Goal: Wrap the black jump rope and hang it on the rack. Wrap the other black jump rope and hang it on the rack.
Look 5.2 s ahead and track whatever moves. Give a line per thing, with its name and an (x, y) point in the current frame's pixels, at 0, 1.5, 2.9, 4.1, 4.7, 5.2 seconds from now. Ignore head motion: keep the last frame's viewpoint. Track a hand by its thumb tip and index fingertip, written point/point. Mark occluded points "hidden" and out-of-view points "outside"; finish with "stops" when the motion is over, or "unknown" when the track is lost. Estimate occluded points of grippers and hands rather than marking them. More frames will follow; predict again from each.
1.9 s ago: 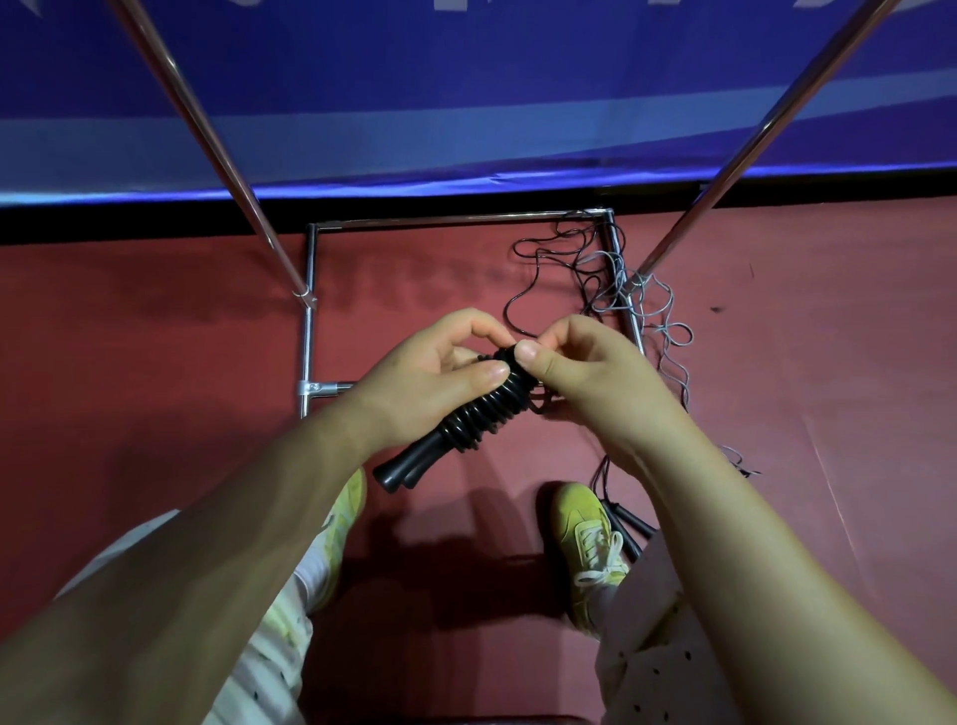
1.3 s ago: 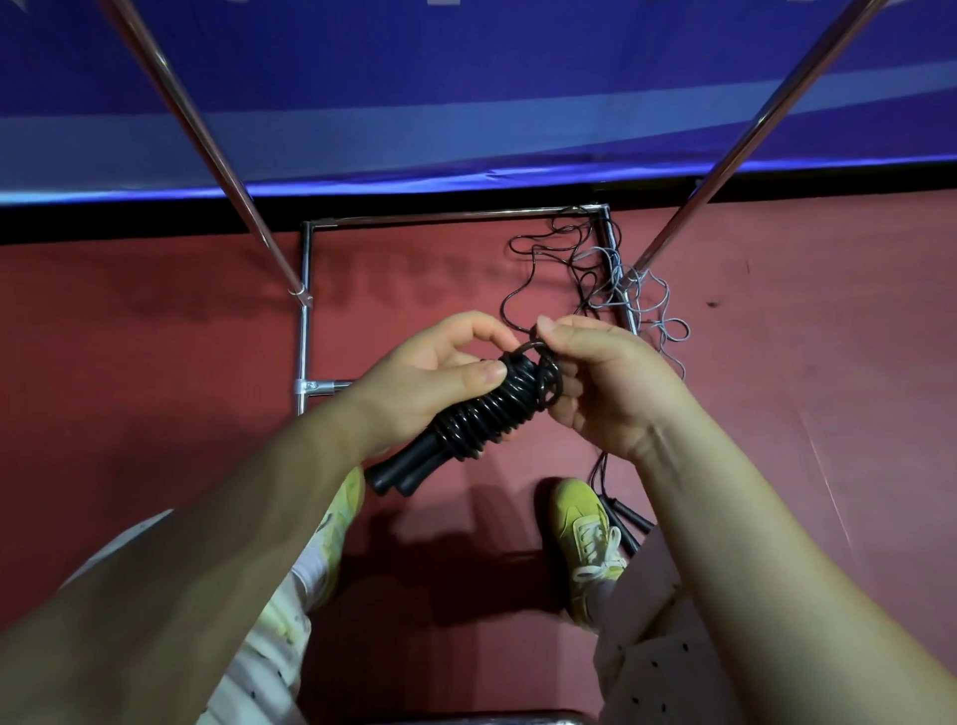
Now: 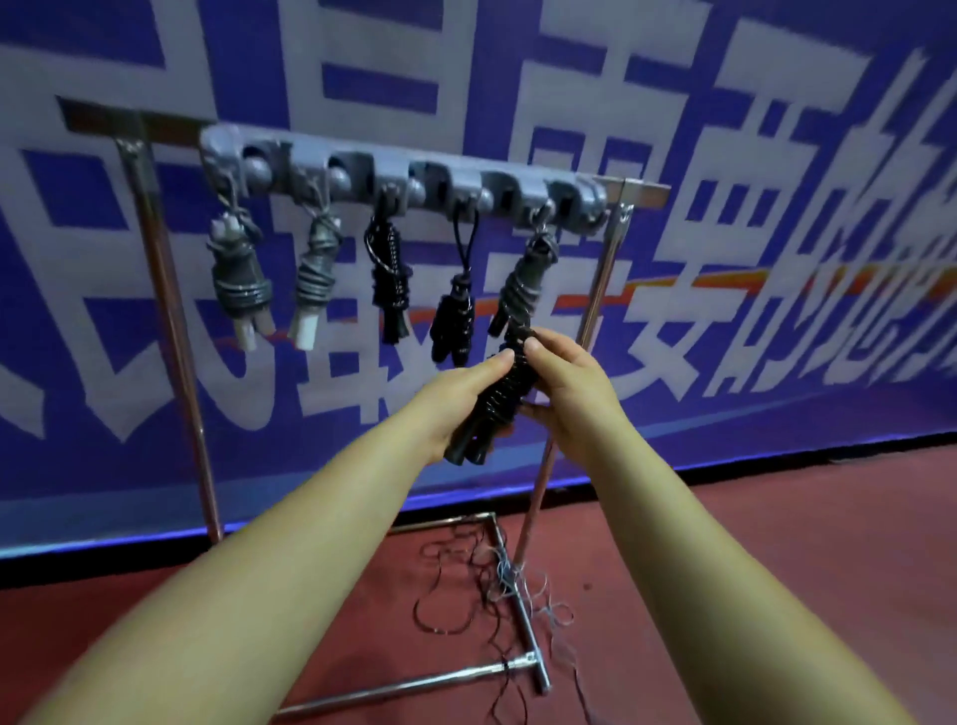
black jump rope with slim handles: (498, 398) (588, 278) hidden hidden (543, 345) hidden
black jump rope with thick handles: (467, 583) (467, 583) (467, 583) (437, 591) (331, 714) (377, 649)
left hand: (514, 354)/(527, 387) (577, 295)/(576, 300) (492, 684)/(495, 697) (455, 637)/(453, 643) (391, 563)/(405, 578) (373, 539)/(404, 560)
right hand: (523, 345)/(511, 336) (605, 250)/(593, 261) outside (456, 556)/(451, 569) (364, 699)/(372, 686) (389, 661)/(386, 661)

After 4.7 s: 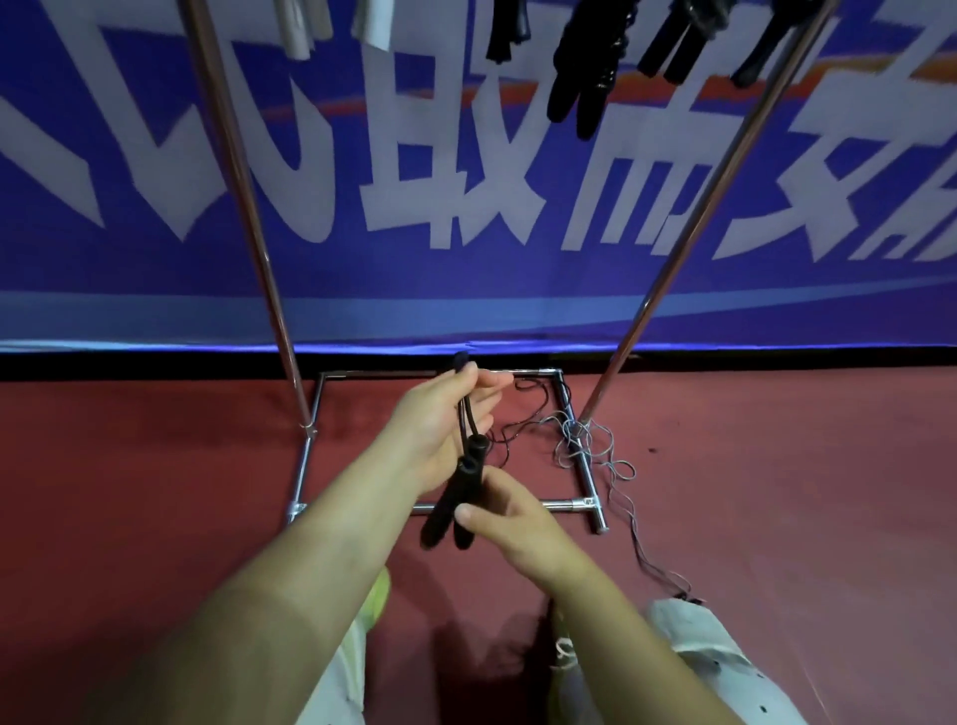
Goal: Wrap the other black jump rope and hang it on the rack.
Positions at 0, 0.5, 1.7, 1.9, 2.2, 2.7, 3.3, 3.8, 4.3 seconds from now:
black jump rope with thick handles: (461, 486) (522, 418) (517, 390) (517, 386) (522, 353) (504, 383) (544, 418) (513, 376) (499, 371)
left hand: (480, 372)/(499, 387) (458, 345)/(492, 376) unknown
right hand: (447, 504)/(451, 496) (475, 472)/(470, 473) unknown

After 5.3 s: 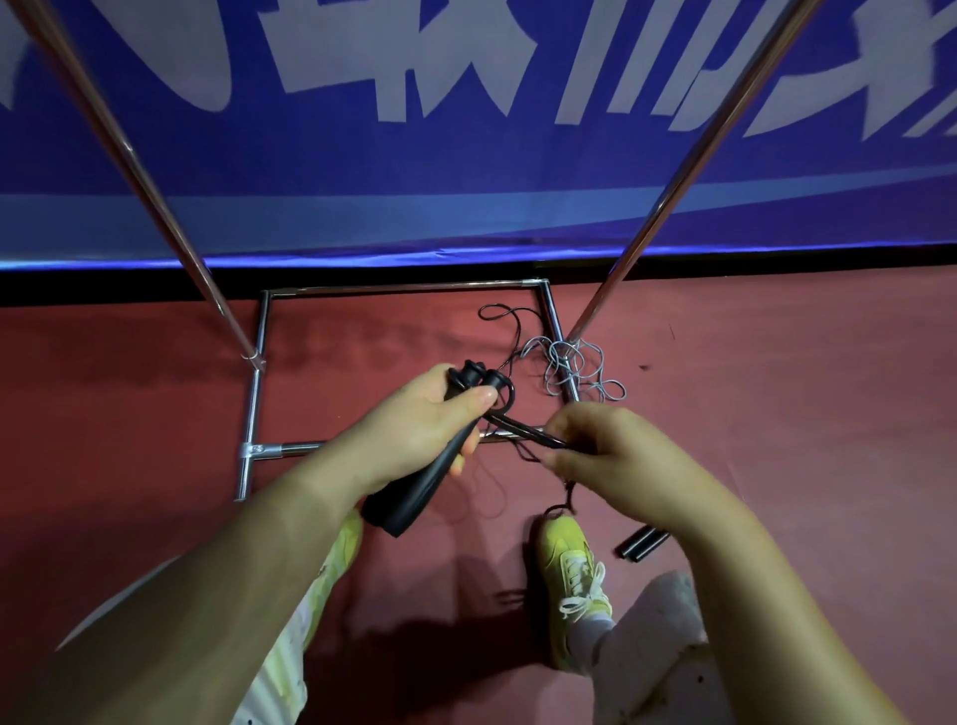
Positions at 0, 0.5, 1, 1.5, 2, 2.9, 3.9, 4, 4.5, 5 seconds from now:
black jump rope with thick handles: (443, 448) (484, 510) (468, 482) (430, 459) (464, 447) (456, 430) (461, 484) (463, 485) (526, 577) (455, 441)
left hand: (487, 384)/(479, 396) (541, 482)/(531, 480) (520, 439)/(531, 442) (479, 443)/(481, 438) (498, 435)/(509, 453) (485, 420)/(487, 436) (483, 484)/(474, 488) (487, 490)/(478, 492) (531, 608)/(524, 614) (498, 446)/(487, 451)
right hand: (539, 455)/(547, 455) (523, 440)/(545, 438) (526, 370)/(527, 400) (493, 383)/(487, 420) (527, 376)/(513, 403) (510, 354)/(486, 428) (522, 499)/(539, 510) (520, 494)/(512, 502) (476, 496)/(499, 499) (495, 420)/(502, 440)

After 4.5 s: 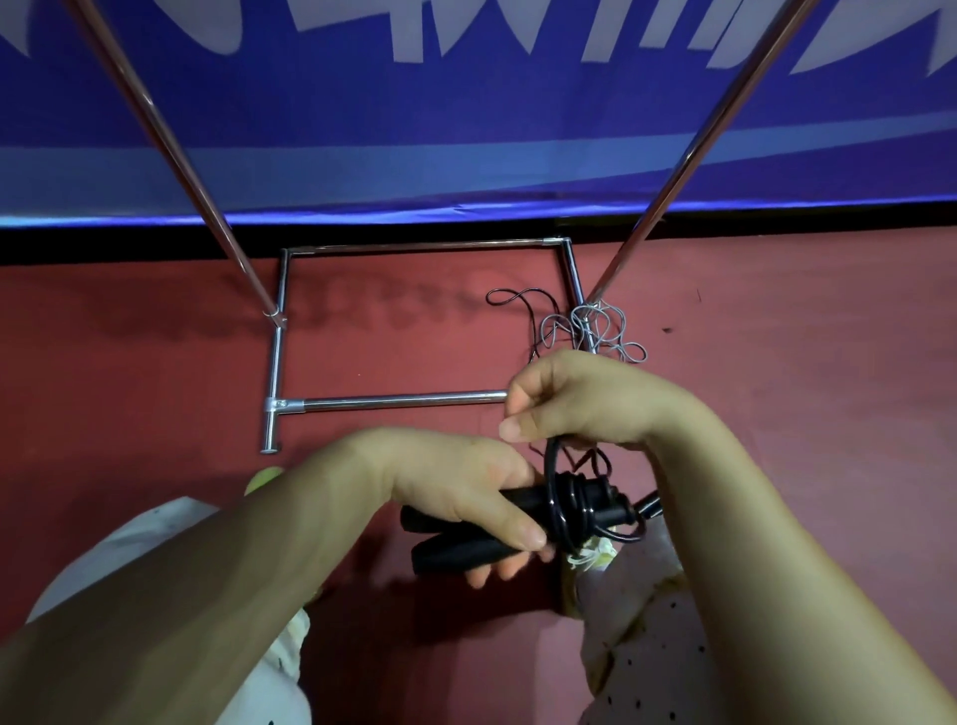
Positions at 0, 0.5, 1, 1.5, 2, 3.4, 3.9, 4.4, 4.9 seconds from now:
black jump rope with thick handles: (538, 516) (469, 383) (480, 362) (500, 344) (491, 352) (522, 336) (536, 344) (527, 359) (505, 325)
left hand: (542, 545)/(536, 551) (513, 387)/(501, 393) (497, 377)/(472, 382) (506, 318)/(524, 386) (503, 372)/(460, 380) (532, 367)/(492, 384) (512, 304)/(568, 404) (548, 356)/(535, 410) (496, 331)/(520, 380)
right hand: (490, 439)/(513, 441) (510, 362)/(517, 383) (497, 335)/(512, 389) (536, 301)/(508, 333) (526, 338)/(508, 345) (547, 312)/(545, 308) (571, 309)/(556, 289) (551, 318)/(544, 352) (538, 352)/(550, 388)

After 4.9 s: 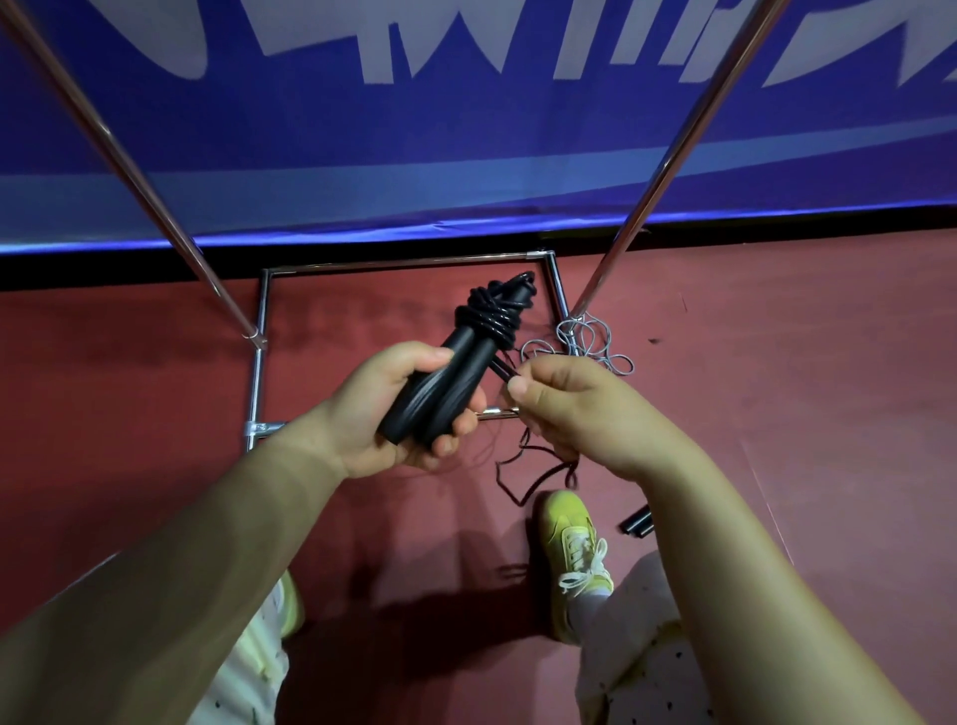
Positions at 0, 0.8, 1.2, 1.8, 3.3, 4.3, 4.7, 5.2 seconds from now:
black jump rope with thick handles: (467, 354) (504, 368) (490, 371) (431, 343) (488, 368) (463, 356) (448, 333) (469, 350)
left hand: (456, 362)/(484, 411) (513, 396)/(493, 395) (472, 360)/(516, 431) (410, 332)/(447, 392) (456, 349)/(486, 418) (444, 360)/(455, 409) (420, 338)/(458, 395) (453, 375)/(443, 364)
right hand: (503, 380)/(516, 418) (514, 344)/(518, 393) (515, 332)/(506, 378) (474, 390)/(479, 376) (499, 353)/(515, 378) (493, 333)/(485, 419) (489, 375)/(504, 398) (473, 344)/(479, 390)

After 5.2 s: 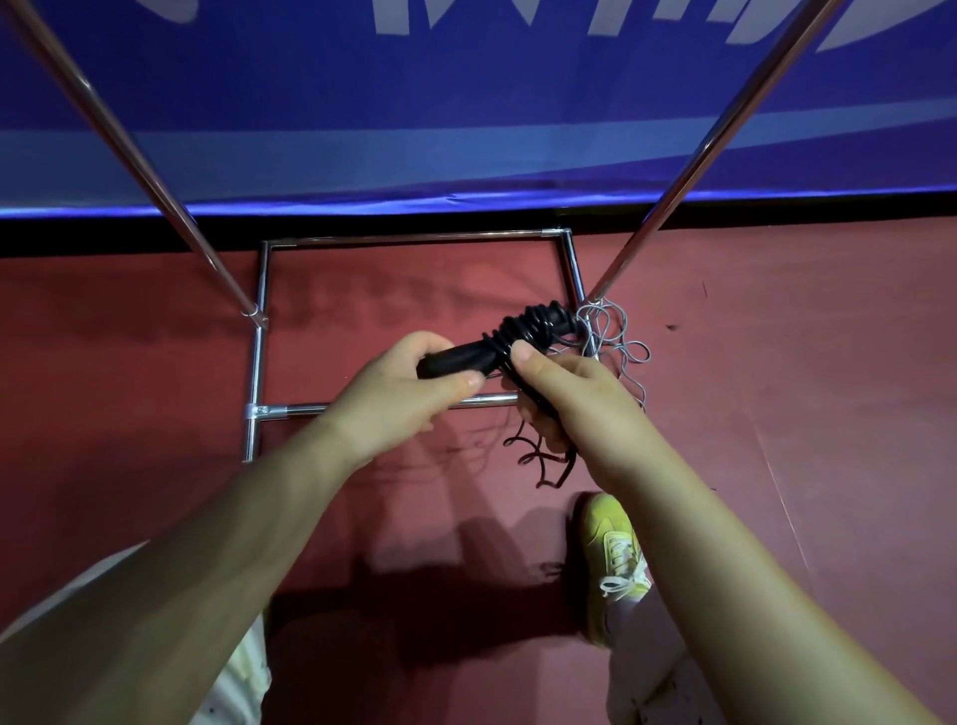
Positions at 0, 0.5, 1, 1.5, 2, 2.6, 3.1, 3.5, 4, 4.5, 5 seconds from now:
black jump rope with thick handles: (501, 347) (502, 365) (487, 354) (476, 333) (464, 329) (492, 352) (476, 369) (475, 368) (481, 361) (516, 366) (490, 363)
left hand: (483, 374)/(469, 360) (452, 321)/(517, 421) (465, 343)/(483, 406) (448, 335)/(461, 377) (440, 321)/(471, 366) (495, 413)/(468, 369) (452, 347)/(506, 434) (458, 356)/(485, 432) (467, 368)/(465, 393) (476, 336)/(545, 440) (463, 328)/(494, 416)
right hand: (507, 341)/(513, 393) (517, 360)/(511, 394) (501, 352)/(512, 408) (525, 327)/(503, 418) (505, 344)/(521, 409) (486, 359)/(517, 416) (494, 364)/(502, 407) (495, 362)/(514, 430) (514, 327)/(474, 419) (518, 349)/(512, 409) (509, 345)/(502, 403)

